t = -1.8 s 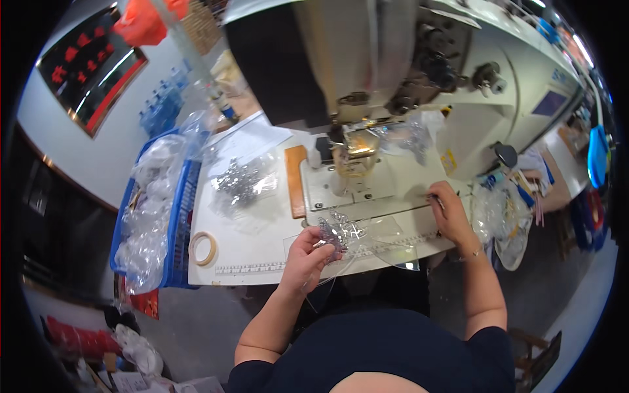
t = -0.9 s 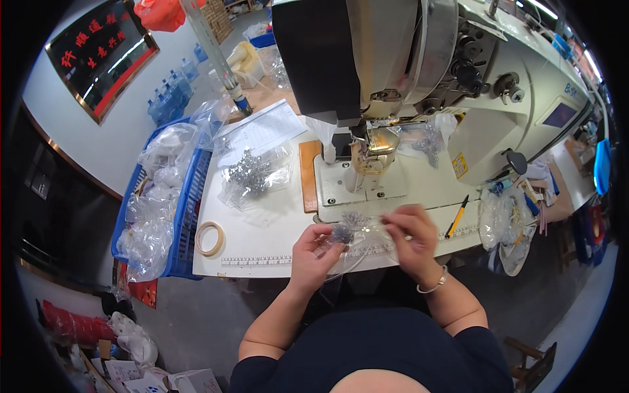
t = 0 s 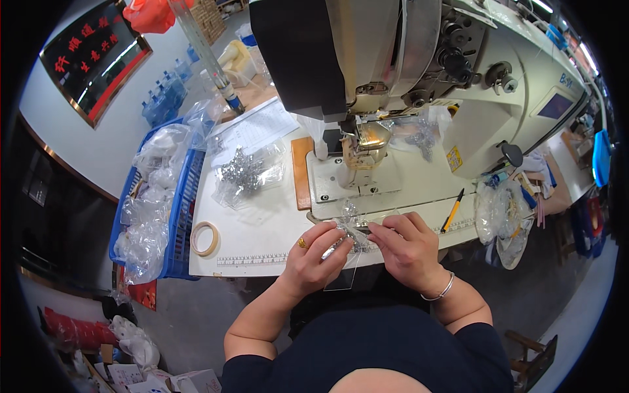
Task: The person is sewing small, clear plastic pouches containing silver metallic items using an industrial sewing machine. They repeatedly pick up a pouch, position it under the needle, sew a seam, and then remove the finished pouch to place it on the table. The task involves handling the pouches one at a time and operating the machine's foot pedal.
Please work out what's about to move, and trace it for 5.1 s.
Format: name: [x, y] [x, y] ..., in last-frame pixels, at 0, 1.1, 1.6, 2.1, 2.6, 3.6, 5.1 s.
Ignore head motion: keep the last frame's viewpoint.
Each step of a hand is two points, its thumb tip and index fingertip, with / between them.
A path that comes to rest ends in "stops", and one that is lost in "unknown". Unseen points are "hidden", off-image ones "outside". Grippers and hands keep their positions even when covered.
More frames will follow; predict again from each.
silver butterfly ornament on clear plastic: [348, 232] [337, 225] [337, 242] [336, 243] [347, 208] [338, 229] [332, 231]
small metal thread snips: hidden [373, 221] [365, 221] [361, 216] [374, 227] [382, 215] [376, 216]
left hand: [339, 250]/[349, 241] [297, 232]/[331, 208] [332, 241]/[330, 223] [329, 239]/[329, 224] [335, 251]/[302, 210] [331, 238]/[315, 209] [327, 238]/[308, 214]
right hand: [378, 239]/[377, 226] [353, 225]/[357, 223] [348, 230]/[349, 225] [347, 227]/[344, 228] [360, 219]/[362, 209] [368, 223]/[361, 210] [363, 226]/[355, 214]

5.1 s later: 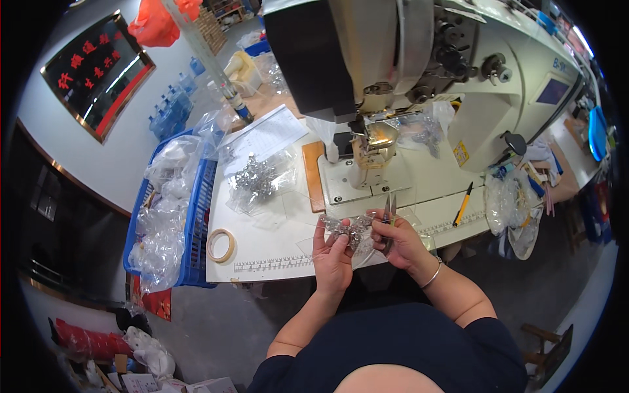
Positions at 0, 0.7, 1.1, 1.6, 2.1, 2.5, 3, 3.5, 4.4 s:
silver butterfly ornament on clear plastic: [347, 231] [355, 233] [360, 231] [366, 228] [322, 219] [335, 222] [356, 219] [383, 173] [368, 150]
small metal thread snips: [389, 213] [411, 214] [378, 217] [379, 207] [378, 227] [382, 215] [406, 196] [426, 145] hidden
left hand: [343, 238]/[323, 216] [347, 237]/[335, 208] [345, 240]/[325, 207] [354, 239]/[360, 231] [323, 226]/[319, 220] [337, 227]/[333, 226] [358, 234]/[353, 213] [374, 183]/[378, 158] [342, 135]/[344, 135]
right hand: [377, 223]/[369, 213] [392, 216]/[396, 205] [360, 227]/[371, 228] [360, 217]/[366, 222] [361, 229]/[353, 226] [356, 223]/[356, 221] [378, 210]/[384, 213] [401, 161]/[406, 165] [377, 134]/[381, 138]

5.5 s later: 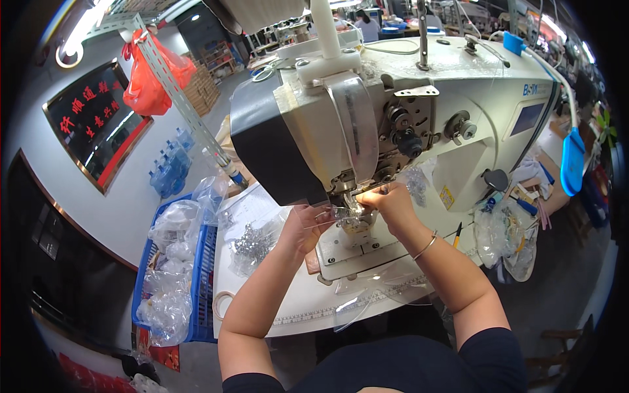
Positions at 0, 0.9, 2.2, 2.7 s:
silver butterfly ornament on clear plastic: [352, 216] [348, 276] [356, 284] [359, 301]
small metal thread snips: [383, 190] [432, 265] hidden hidden
left hand: [327, 202]/[328, 199] [329, 270]/[327, 263] [340, 296]/[345, 291] [361, 325]/[364, 321]
right hand: [360, 196]/[362, 199] [435, 241]/[427, 234] [396, 271]/[398, 262] [380, 303]/[379, 296]

